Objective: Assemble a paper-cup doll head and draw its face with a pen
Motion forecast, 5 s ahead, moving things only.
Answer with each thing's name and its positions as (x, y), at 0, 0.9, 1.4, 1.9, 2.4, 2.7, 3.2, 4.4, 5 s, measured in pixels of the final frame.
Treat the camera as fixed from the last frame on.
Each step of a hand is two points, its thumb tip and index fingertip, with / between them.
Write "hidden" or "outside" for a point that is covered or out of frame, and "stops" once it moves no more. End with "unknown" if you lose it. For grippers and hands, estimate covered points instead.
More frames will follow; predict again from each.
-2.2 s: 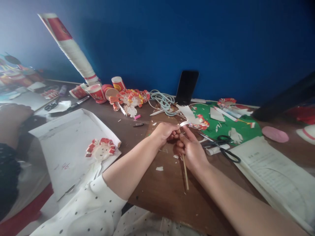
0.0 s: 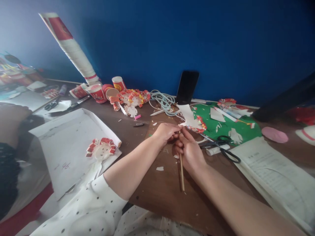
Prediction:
right hand: (177, 134)/(179, 127) (178, 134)/(180, 130) (177, 135)/(180, 130) (179, 135)/(183, 131) (179, 134)/(181, 131) (178, 135)/(181, 135) (178, 136)/(181, 135) (178, 136)/(181, 133) (177, 136)/(179, 133)

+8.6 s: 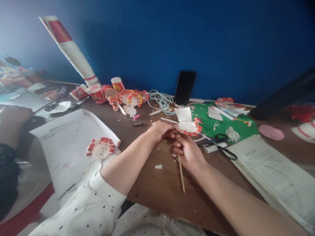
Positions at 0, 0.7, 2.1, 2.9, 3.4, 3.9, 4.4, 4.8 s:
left hand: (179, 127)/(179, 128) (179, 125)/(177, 127) (176, 122)/(174, 128) (172, 127)/(171, 128) (172, 126)/(171, 126) (175, 126)/(173, 128) (176, 126)/(177, 126) (175, 126)/(176, 126)
right hand: (175, 134)/(176, 132) (176, 133)/(177, 132) (173, 137)/(173, 134) (172, 134)/(173, 126) (173, 135)/(173, 126) (175, 135)/(175, 126) (175, 135)/(175, 127) (174, 135)/(175, 130)

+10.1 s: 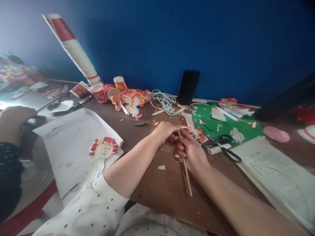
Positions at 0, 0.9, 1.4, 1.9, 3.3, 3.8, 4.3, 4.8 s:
paper-cup doll with red curled hair: (194, 130) (195, 129) (194, 130) (192, 129) (188, 126) (187, 126) stops

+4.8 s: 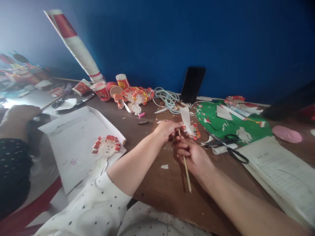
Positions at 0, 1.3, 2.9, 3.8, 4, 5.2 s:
paper-cup doll with red curled hair: (190, 127) (190, 129) (184, 130) stops
left hand: (185, 123)/(179, 127) (180, 126)/(179, 127) (179, 127)/(175, 130) (177, 128)/(174, 129) (177, 128)/(174, 129) (175, 123)/(174, 127)

